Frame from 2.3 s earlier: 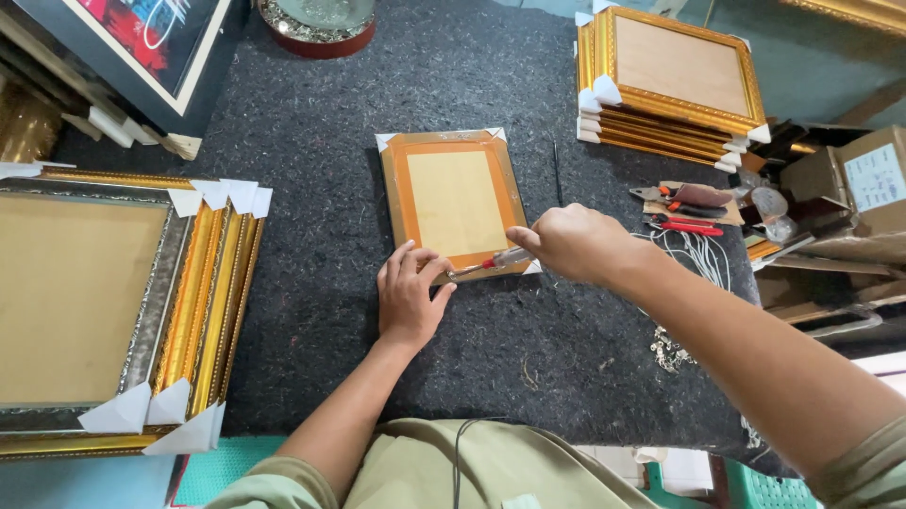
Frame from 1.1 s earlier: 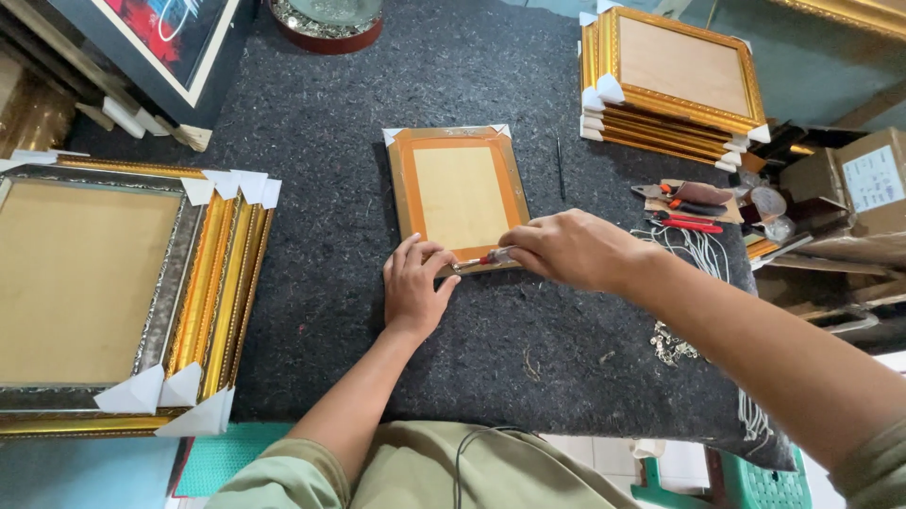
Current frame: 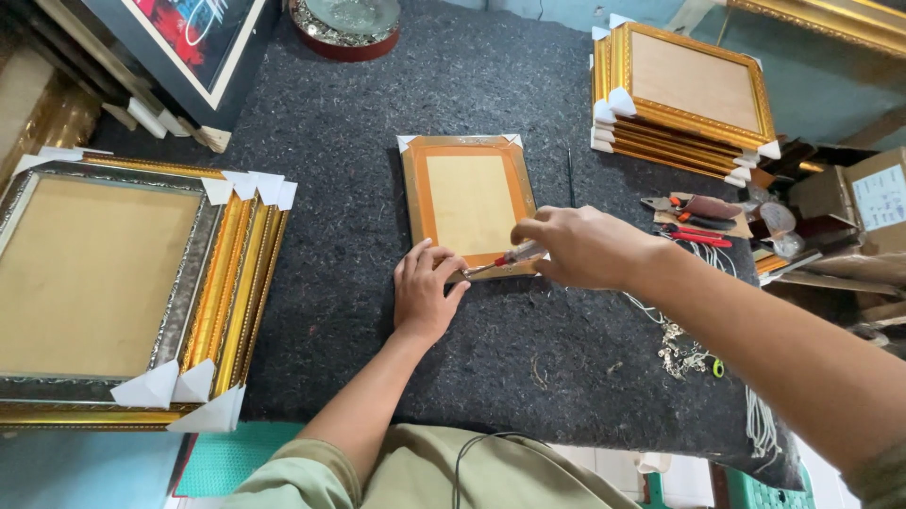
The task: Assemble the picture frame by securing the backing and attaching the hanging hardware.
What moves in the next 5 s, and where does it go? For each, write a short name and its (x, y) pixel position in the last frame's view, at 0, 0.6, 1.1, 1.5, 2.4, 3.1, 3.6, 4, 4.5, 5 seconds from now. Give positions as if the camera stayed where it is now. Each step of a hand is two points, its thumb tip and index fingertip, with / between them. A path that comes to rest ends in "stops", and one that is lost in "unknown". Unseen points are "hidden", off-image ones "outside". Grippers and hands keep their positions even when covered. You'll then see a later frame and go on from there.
screwdriver with clear and red handle: (507, 259) (504, 262) (502, 260) (495, 264) (496, 261) (498, 261) (503, 259) (495, 255) (488, 254) (485, 257)
right hand: (540, 267)/(516, 240) (505, 245)/(537, 249) (514, 233)/(536, 255) (525, 264)/(507, 260) (508, 243)/(506, 242) (510, 266)/(501, 255) (539, 259)/(502, 253) (499, 235)/(510, 243) (499, 235)/(501, 236) (509, 261)/(491, 262)

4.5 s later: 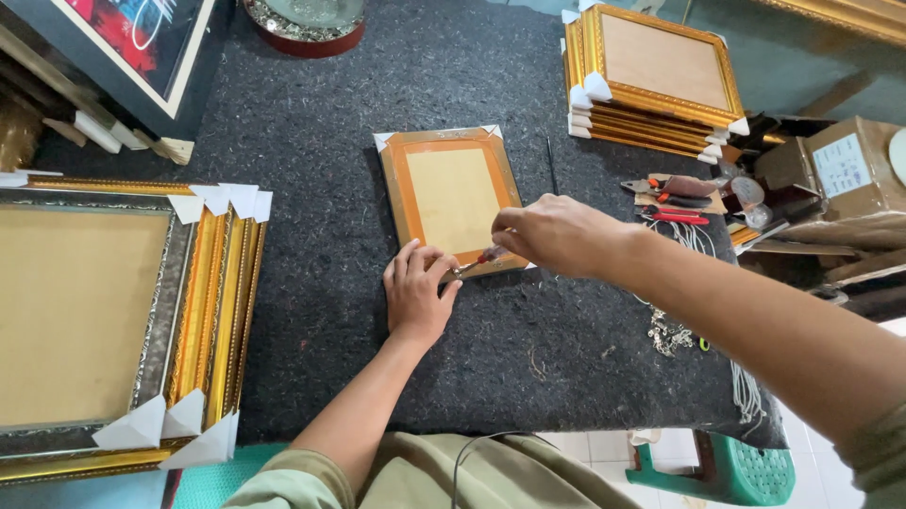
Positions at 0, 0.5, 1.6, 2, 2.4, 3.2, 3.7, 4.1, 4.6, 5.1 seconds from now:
right hand: (498, 236)/(498, 236) (510, 262)/(490, 264) (514, 242)/(523, 231) (502, 244)/(503, 251) (532, 258)/(524, 238) (517, 254)/(515, 224) (508, 222)/(522, 246) (524, 263)/(496, 240) (508, 225)/(546, 245) (513, 238)/(511, 239)

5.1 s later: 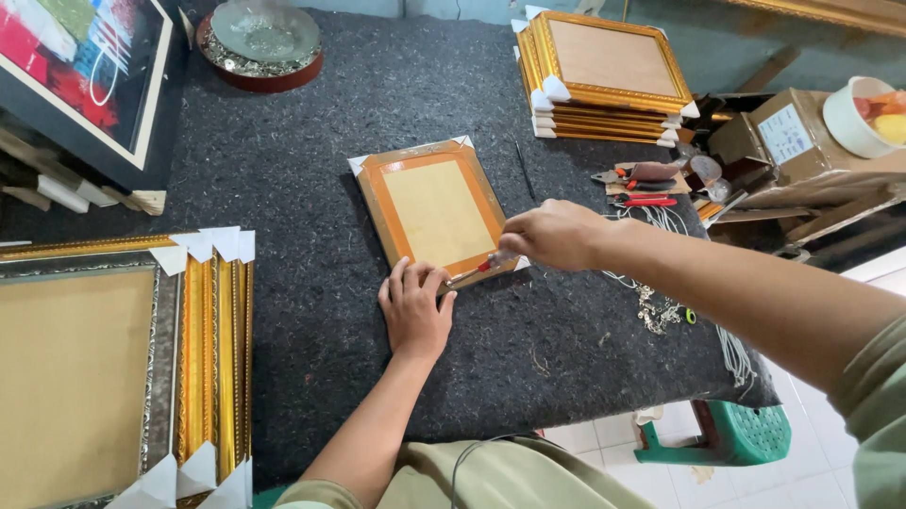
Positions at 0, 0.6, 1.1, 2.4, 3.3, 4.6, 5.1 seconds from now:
left hand: (452, 298)/(445, 284) (452, 299)/(445, 285) (453, 299)/(445, 286) (452, 296)/(445, 283) (456, 329)/(441, 284) stops
right hand: (502, 241)/(499, 243) (498, 254)/(495, 254) (519, 259)/(497, 264) (526, 257)/(495, 264) (504, 256)/(495, 244) (517, 241)/(503, 245) (500, 251)/(481, 244)

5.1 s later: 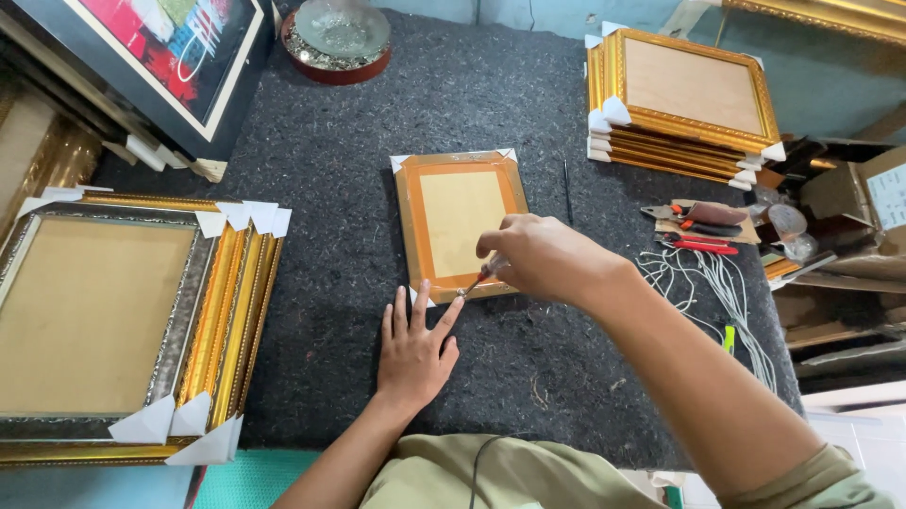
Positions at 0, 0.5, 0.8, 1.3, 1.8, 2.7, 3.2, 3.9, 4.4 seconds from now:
screwdriver with clear and red handle: (486, 271) (486, 280) (499, 280) (500, 284) (491, 283) (493, 280) (486, 284) (483, 271) (516, 297)
right hand: (501, 273)/(484, 262) (491, 264)/(501, 271) (527, 282)/(511, 256) (506, 264)/(548, 279) (504, 265)/(518, 273) (503, 257)/(535, 273) (493, 278)/(483, 279) (503, 258)/(493, 260) (514, 289)/(494, 269)

